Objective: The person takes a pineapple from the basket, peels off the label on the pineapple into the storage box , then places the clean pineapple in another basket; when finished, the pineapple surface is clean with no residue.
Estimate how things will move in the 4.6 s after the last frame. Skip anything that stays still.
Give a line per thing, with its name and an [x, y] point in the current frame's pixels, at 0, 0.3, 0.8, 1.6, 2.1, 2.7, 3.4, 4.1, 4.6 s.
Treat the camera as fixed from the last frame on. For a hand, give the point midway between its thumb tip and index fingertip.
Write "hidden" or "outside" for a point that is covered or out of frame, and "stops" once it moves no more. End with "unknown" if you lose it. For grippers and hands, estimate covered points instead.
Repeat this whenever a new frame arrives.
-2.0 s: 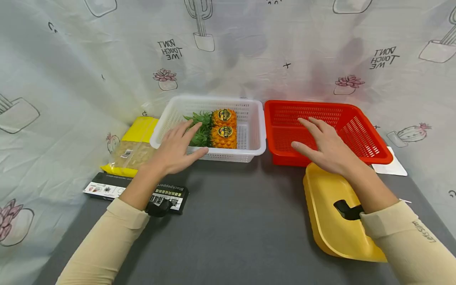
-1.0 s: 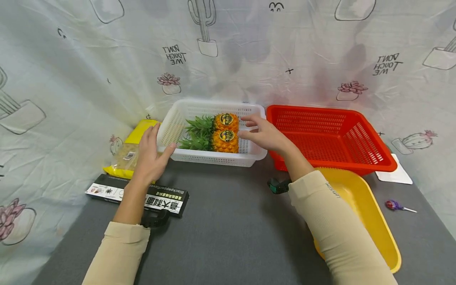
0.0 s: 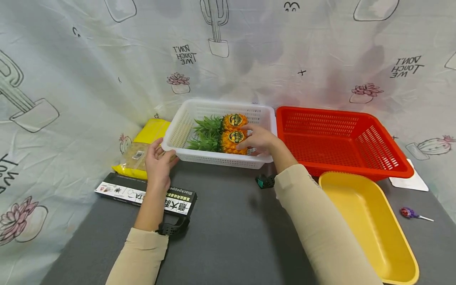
small pineapple with green crown: [225, 142] [225, 142] [225, 142] [224, 143] [223, 142] [226, 135] [232, 139] [249, 163] [254, 182]
round black and yellow label sticker: [237, 136] [237, 136] [237, 136] [234, 139] [234, 137] [239, 127] [251, 130] [269, 154] [274, 173]
right hand: [236, 138] [233, 139] [234, 141] [229, 142] [230, 140] [236, 133] [244, 135] [264, 161] [270, 181]

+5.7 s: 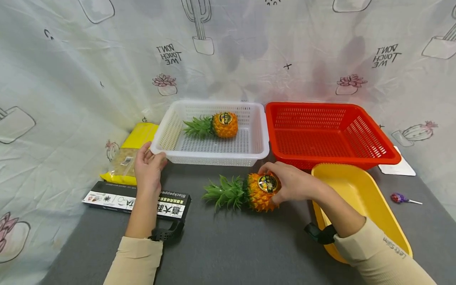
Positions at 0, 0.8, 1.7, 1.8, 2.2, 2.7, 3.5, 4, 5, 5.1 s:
round black and yellow label sticker: [267, 184] [271, 185] [271, 185] [272, 185] [269, 186] [270, 186] [286, 184] [308, 184] [329, 188] [328, 188]
left hand: [153, 147] [235, 163] [258, 189] stops
right hand: [264, 190] [264, 192] [264, 192] [263, 191] [268, 181] [269, 180] [284, 178] [307, 177] [326, 182] [325, 182]

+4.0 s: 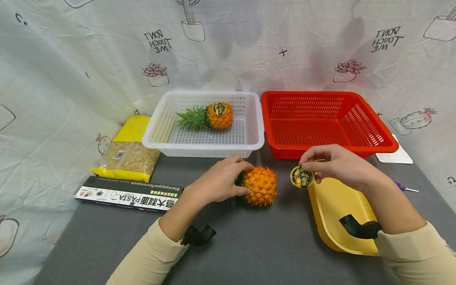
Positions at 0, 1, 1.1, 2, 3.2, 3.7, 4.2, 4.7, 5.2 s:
small pineapple with green crown: [252, 186] hidden hidden [252, 187] [251, 187] [251, 186] [251, 187] [251, 187] [264, 182]
round black and yellow label sticker: [301, 177] [324, 180] [323, 180] [319, 183] stops
right hand: [302, 169] [322, 173] [321, 173] [318, 172] [260, 174] [253, 185] [254, 186] [255, 187] [272, 183]

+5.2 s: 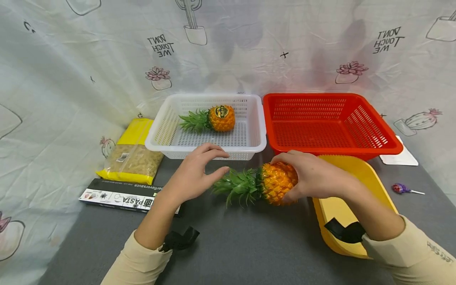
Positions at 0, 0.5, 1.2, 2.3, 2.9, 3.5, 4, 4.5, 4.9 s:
small pineapple with green crown: [266, 184] [297, 153] [320, 119] [320, 120] [312, 121] stops
left hand: [227, 164] [192, 149] [148, 139] stops
right hand: [274, 184] [307, 152] [334, 113] [332, 116] [324, 116] [330, 112] [329, 113] [309, 98] [285, 92]

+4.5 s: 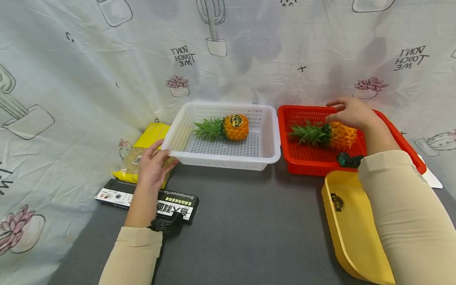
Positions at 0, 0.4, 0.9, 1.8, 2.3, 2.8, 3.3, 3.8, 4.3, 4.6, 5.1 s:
right hand: [326, 110] [302, 103] [272, 103] [250, 114] [241, 118] [238, 123] stops

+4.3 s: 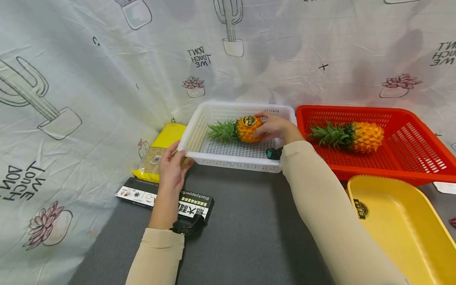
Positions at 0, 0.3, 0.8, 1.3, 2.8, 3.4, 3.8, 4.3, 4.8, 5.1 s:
small pineapple with green crown: [240, 130] [240, 130] [240, 130] [238, 129] [247, 121] [252, 145] [264, 168] [268, 194] [266, 201] [267, 201]
right hand: [252, 126] [253, 126] [252, 123] [251, 123] [267, 114] [273, 139] [288, 163] [289, 191] [287, 199] [286, 199]

